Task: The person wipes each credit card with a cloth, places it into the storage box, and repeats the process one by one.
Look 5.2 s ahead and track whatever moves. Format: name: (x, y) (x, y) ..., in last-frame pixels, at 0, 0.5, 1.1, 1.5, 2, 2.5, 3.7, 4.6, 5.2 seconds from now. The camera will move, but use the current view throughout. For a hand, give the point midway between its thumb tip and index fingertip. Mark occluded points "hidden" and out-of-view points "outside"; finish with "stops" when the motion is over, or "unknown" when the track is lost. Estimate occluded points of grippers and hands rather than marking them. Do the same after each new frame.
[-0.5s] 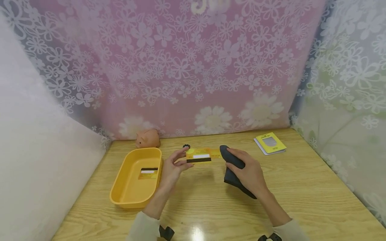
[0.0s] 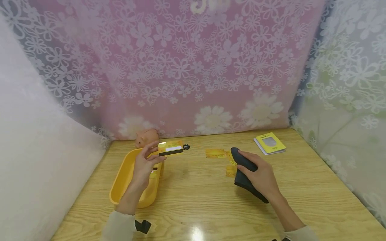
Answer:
dark gray cloth: (245, 175) (248, 176) (244, 176) (244, 177) (245, 177) (245, 177) (256, 176) stops
yellow credit card: (171, 148) (145, 153) (147, 167) (148, 168) stops
left hand: (166, 149) (142, 153) (144, 167) (145, 168) (142, 167) (151, 158) (223, 168) (235, 172) (234, 173)
right hand: (242, 158) (245, 160) (241, 161) (241, 161) (241, 161) (242, 161) (253, 159) (251, 162) (251, 162)

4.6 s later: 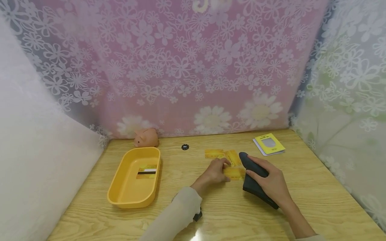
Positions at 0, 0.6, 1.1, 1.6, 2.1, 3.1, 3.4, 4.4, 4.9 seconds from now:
dark gray cloth: (254, 179) (254, 179) (246, 179) (229, 180) (208, 180) (229, 174) (226, 173) (210, 179) (227, 175)
yellow credit card: (235, 173) (234, 175) (223, 165) (205, 161) (203, 160) (200, 158) (201, 158) (204, 160) (205, 162)
left hand: (234, 172) (234, 173) (222, 163) (204, 161) (203, 158) (196, 158) (197, 158) (203, 159) (202, 160)
right hand: (251, 163) (251, 163) (244, 163) (225, 165) (202, 167) (226, 160) (223, 161) (205, 166) (225, 161)

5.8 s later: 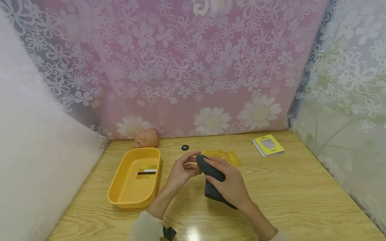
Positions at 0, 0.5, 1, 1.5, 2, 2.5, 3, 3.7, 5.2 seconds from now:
dark gray cloth: (213, 181) (212, 182) (231, 179) (236, 178) (234, 179) (231, 178) (225, 178) (206, 179) (218, 180)
yellow credit card: (205, 162) (205, 164) (206, 165) (204, 163) (201, 168) (203, 163) (202, 160) (210, 155) (199, 163)
right hand: (209, 168) (207, 168) (228, 164) (233, 164) (231, 164) (229, 163) (221, 165) (201, 167) (214, 166)

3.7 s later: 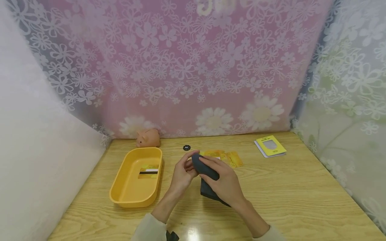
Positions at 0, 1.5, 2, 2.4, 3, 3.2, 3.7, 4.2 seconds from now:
dark gray cloth: (209, 179) (220, 180) (208, 186) (214, 183) (233, 176) (230, 177) (211, 188) (211, 186)
yellow credit card: (212, 155) (201, 163) (210, 161) (198, 165) (206, 164) (207, 164) (212, 162) (212, 161)
right hand: (204, 167) (217, 167) (203, 173) (211, 170) (231, 162) (228, 163) (206, 174) (206, 173)

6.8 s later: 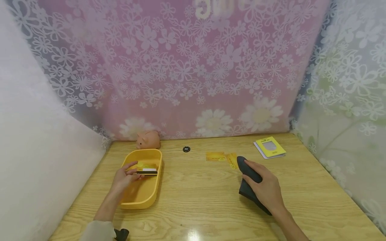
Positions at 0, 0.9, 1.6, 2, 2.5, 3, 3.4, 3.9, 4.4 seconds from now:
left hand: (143, 168) (144, 169) (156, 157) (181, 152) (208, 154) (212, 154) (215, 154) (215, 159) (214, 156)

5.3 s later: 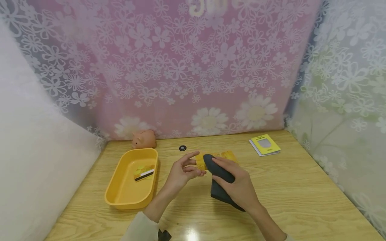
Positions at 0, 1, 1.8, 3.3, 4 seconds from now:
dark gray cloth: (221, 181) (217, 180) (230, 178) (222, 180) (225, 180)
right hand: (217, 168) (213, 168) (228, 164) (218, 167) (223, 166)

